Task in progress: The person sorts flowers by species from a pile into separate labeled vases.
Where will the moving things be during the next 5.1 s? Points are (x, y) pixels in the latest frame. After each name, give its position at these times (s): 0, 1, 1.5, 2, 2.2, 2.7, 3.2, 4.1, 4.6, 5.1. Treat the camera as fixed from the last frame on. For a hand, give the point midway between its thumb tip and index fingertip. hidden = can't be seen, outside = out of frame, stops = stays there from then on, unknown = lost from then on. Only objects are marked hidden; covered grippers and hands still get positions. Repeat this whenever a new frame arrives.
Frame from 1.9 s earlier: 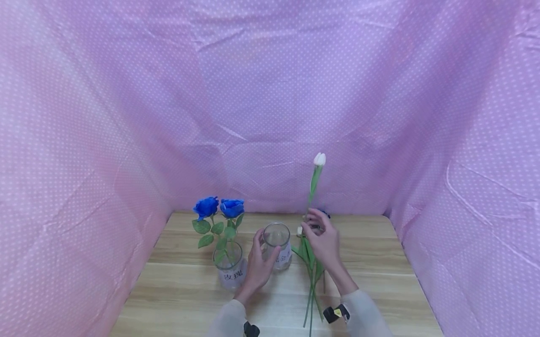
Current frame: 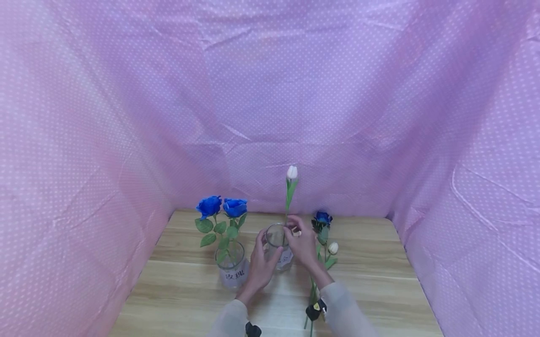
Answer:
pale pink tulip: (289, 201) (281, 217) stops
right hand: (283, 225) (286, 230) (297, 236) (306, 251) (308, 257) (309, 272) (309, 281) stops

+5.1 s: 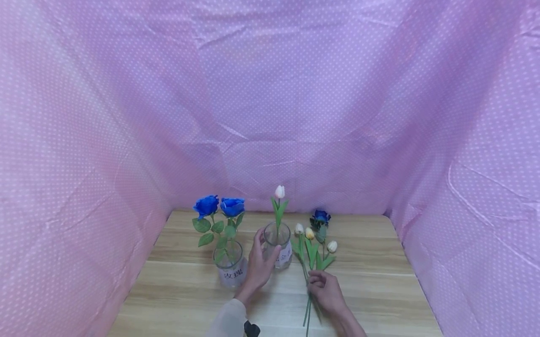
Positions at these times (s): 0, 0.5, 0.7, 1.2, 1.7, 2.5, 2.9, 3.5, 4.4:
white tulip: (302, 258) (309, 252) (310, 247) (314, 231) (311, 215) (304, 187) (300, 182) (295, 182) (293, 200)
right hand: (307, 283) (309, 273) (310, 269) (312, 256) (308, 240) (298, 213) (294, 207) (290, 208) (286, 223)

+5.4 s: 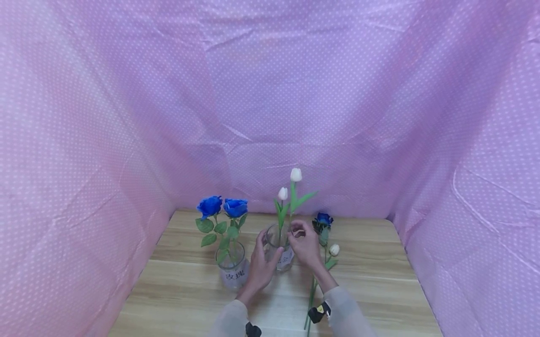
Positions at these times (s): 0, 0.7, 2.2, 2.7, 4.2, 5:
white tulip: (293, 208) (287, 221) stops
right hand: (287, 232) (287, 234) (310, 272) (309, 281) (311, 282) (315, 280)

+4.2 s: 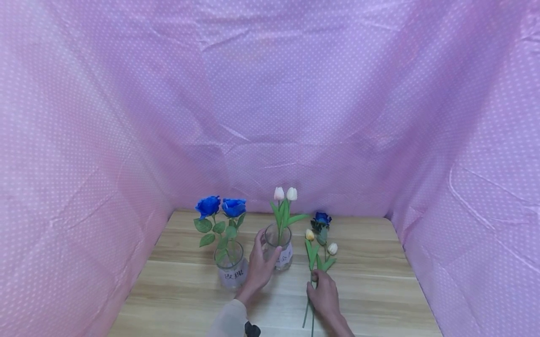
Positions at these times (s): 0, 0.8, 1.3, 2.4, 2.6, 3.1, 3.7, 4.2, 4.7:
yellow-tinged tulip: (312, 261) (308, 261) (308, 264) (314, 251) (318, 243) (323, 223) (320, 203) (309, 189) (292, 189)
right hand: (310, 281) (314, 279) (316, 278) (315, 261) (318, 255) (320, 241) (313, 222) (302, 208) (289, 209)

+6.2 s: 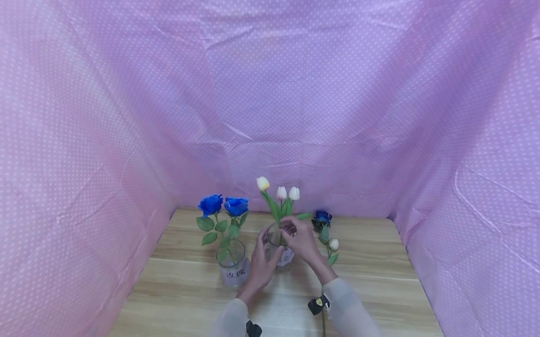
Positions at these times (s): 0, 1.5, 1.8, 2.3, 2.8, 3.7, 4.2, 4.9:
yellow-tinged tulip: (276, 212) (270, 222) stops
cream white tulip: (331, 262) (331, 262) (331, 262) (331, 262) (331, 262) (327, 273) stops
right hand: (278, 229) (304, 237) (314, 246) (322, 265) (323, 281) (320, 291) (322, 291) (325, 292)

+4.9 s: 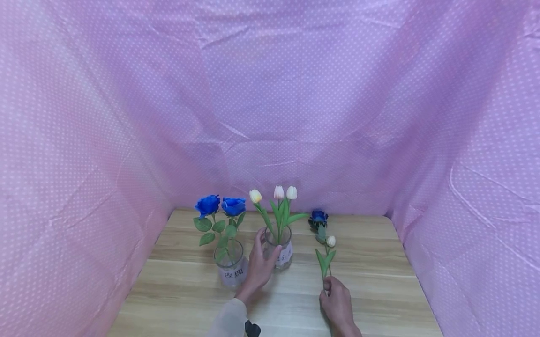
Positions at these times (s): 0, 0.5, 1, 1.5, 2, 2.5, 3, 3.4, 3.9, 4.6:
cream white tulip: (324, 269) (325, 268) (325, 270) (326, 265) (327, 256) (328, 245) (330, 226) (329, 211) (317, 201) (301, 185)
right hand: (323, 290) (325, 291) (323, 286) (325, 279) (327, 271) (326, 260) (326, 244) (323, 231) (313, 223) (296, 207)

